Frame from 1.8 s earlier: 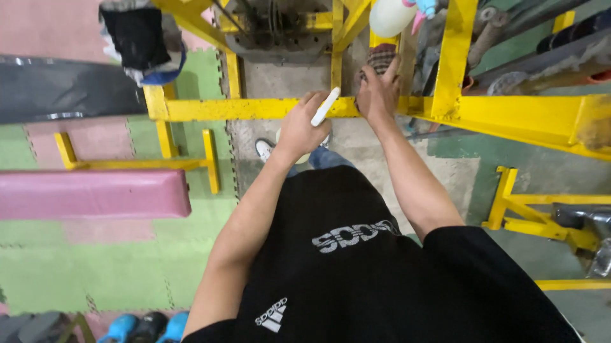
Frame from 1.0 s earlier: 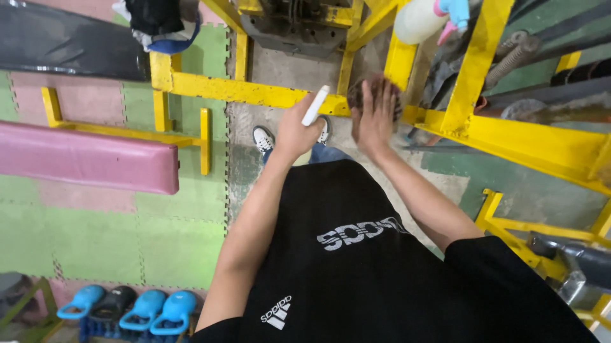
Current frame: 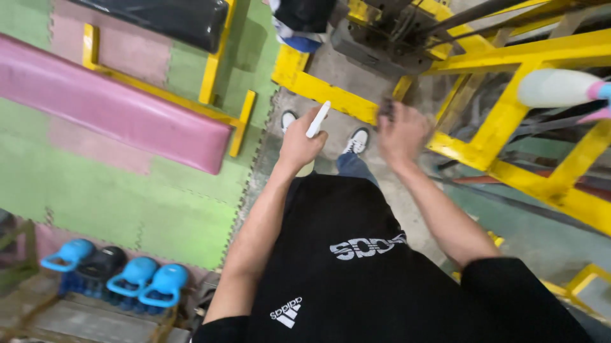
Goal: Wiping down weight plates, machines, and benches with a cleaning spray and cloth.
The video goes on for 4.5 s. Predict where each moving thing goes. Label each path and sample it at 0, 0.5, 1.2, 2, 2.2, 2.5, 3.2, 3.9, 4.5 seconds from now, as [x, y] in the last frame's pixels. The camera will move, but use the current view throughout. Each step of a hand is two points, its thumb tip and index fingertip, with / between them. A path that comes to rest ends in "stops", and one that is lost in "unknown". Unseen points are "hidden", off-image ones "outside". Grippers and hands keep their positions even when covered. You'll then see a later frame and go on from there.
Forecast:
pale spray bottle with white trigger: [313, 132] [258, 106] [220, 100] [267, 91] [294, 102] [331, 121] [409, 184] [456, 213] [477, 267]
brown checkered cloth: [396, 115] [349, 105] [280, 71] [358, 110] [405, 128] [364, 102] [434, 149] [468, 208] [453, 277]
left hand: [321, 133]/[324, 108] [266, 107]/[269, 80] [229, 98]/[226, 73] [276, 91]/[283, 59] [302, 101]/[315, 74] [339, 122]/[352, 100] [414, 186]/[435, 168] [461, 218]/[481, 206] [475, 274]/[489, 272]
right hand: [382, 118]/[395, 105] [340, 122]/[337, 91] [266, 82]/[269, 61] [357, 136]/[332, 110] [394, 150]/[393, 122] [334, 109]/[350, 84] [425, 168]/[436, 136] [463, 220]/[482, 200] [444, 283]/[461, 277]

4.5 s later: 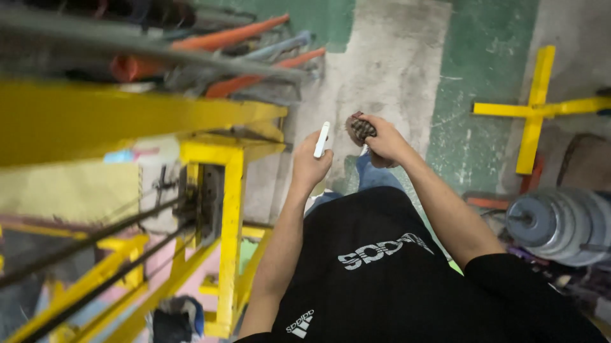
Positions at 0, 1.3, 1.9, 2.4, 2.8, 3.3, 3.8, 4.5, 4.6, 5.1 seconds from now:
pale spray bottle with white trigger: [319, 151] outside outside outside outside outside outside outside outside outside
brown checkered cloth: [361, 131] outside outside outside outside outside outside outside outside outside
left hand: [327, 150]/[323, 131] outside outside outside outside outside outside outside outside outside
right hand: [369, 140]/[360, 118] outside outside outside outside outside outside outside outside outside

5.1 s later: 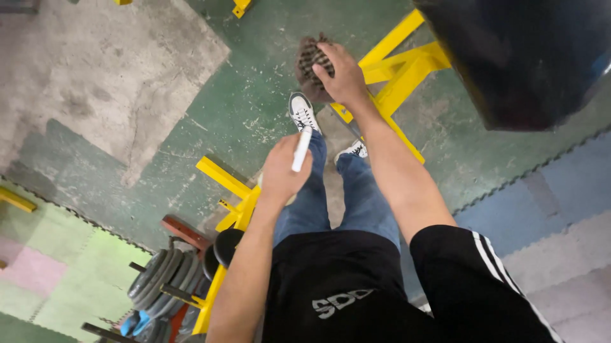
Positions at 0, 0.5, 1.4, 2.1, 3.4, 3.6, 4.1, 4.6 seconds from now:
pale spray bottle with white trigger: [297, 165] [307, 149] [340, 136] [470, 148] [488, 171] [484, 148] [511, 152] [533, 155]
brown checkered cloth: [315, 67] [349, 84] [401, 93] [450, 101] [550, 99] [520, 78] [482, 47] outside
left hand: [308, 153]/[303, 134] [321, 137]/[319, 118] [358, 127]/[357, 107] [488, 129]/[478, 110] [502, 151]/[481, 128] [490, 128]/[472, 116] [507, 131]/[489, 122] [534, 129]/[515, 120]
right hand: [317, 67]/[321, 41] [351, 78]/[356, 70] [385, 106]/[396, 85] [435, 117]/[443, 86] [513, 148]/[504, 124] [490, 116]/[475, 96] [476, 88]/[460, 70] [477, 28]/[472, 10]

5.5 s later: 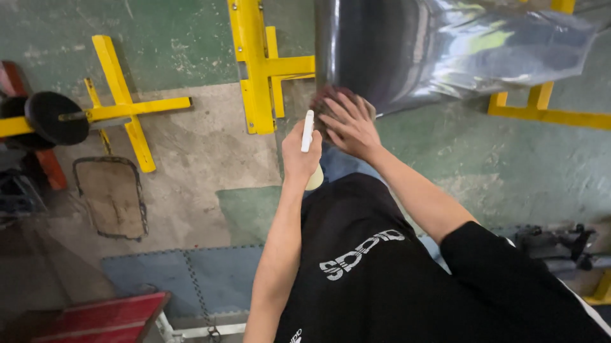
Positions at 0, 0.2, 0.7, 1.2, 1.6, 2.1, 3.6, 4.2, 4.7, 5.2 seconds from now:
pale spray bottle with white trigger: [306, 150] [320, 157] [352, 152] [381, 97] [382, 84] [375, 78] [476, 17] [492, 31] [467, 53] [461, 97]
brown checkered cloth: [340, 109] [398, 91] [400, 107] [386, 56] outside outside outside outside outside [491, 58]
left hand: [315, 131]/[311, 121] [332, 140]/[329, 130] [366, 136]/[364, 125] [394, 78]/[389, 66] [393, 60]/[383, 50] [386, 52]/[376, 42] outside [511, 9]/[490, 11] [482, 29]/[465, 29] [475, 76]/[465, 72]
right hand: [330, 129]/[325, 115] [394, 95]/[403, 76] [393, 119]/[400, 100] [374, 92]/[363, 69] outside outside outside [458, 6]/outside outside [483, 65]/[495, 44]

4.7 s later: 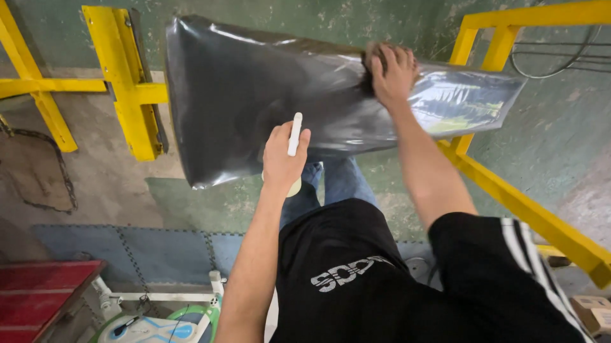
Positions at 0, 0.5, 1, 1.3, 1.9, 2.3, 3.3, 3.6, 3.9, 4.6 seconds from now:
pale spray bottle with white trigger: [291, 153] [283, 196] [285, 214] [301, 207] [386, 150] [410, 136] [458, 111] [456, 122] [446, 137] [444, 156]
brown checkered cloth: [386, 65] [366, 129] [347, 149] [371, 114] [444, 122] [423, 94] [476, 74] [466, 82] [451, 133] [478, 125]
left hand: [306, 132]/[297, 124] [298, 178]/[293, 169] [299, 198]/[298, 188] [317, 194]/[317, 183] [404, 143]/[399, 140] [418, 127]/[416, 112] [465, 103]/[467, 86] [465, 115]/[469, 102] [459, 133]/[462, 121] [459, 157]/[455, 152]
right hand: [374, 62]/[382, 46] [358, 134]/[371, 115] [339, 159]/[347, 142] [353, 115]/[375, 100] [451, 119]/[449, 113] [411, 98]/[421, 77] [464, 84]/[466, 64] [449, 86]/[466, 71] [441, 132]/[457, 120] [471, 124]/[487, 117]

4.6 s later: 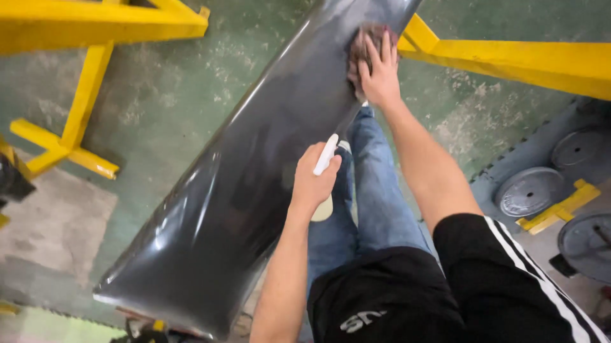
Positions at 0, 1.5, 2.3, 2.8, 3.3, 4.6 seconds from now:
pale spray bottle with white trigger: [322, 174] outside outside [384, 26] [404, 60] [517, 151]
brown checkered cloth: [368, 55] outside outside [421, 23] [458, 51] [589, 77]
left hand: [338, 158]/[332, 153] outside outside [406, 1]/[397, 4] [433, 37]/[421, 38] [579, 125]/[556, 114]
right hand: [361, 64]/[367, 37] outside outside [403, 37]/[414, 10] [427, 71]/[447, 51] [585, 87]/[603, 54]

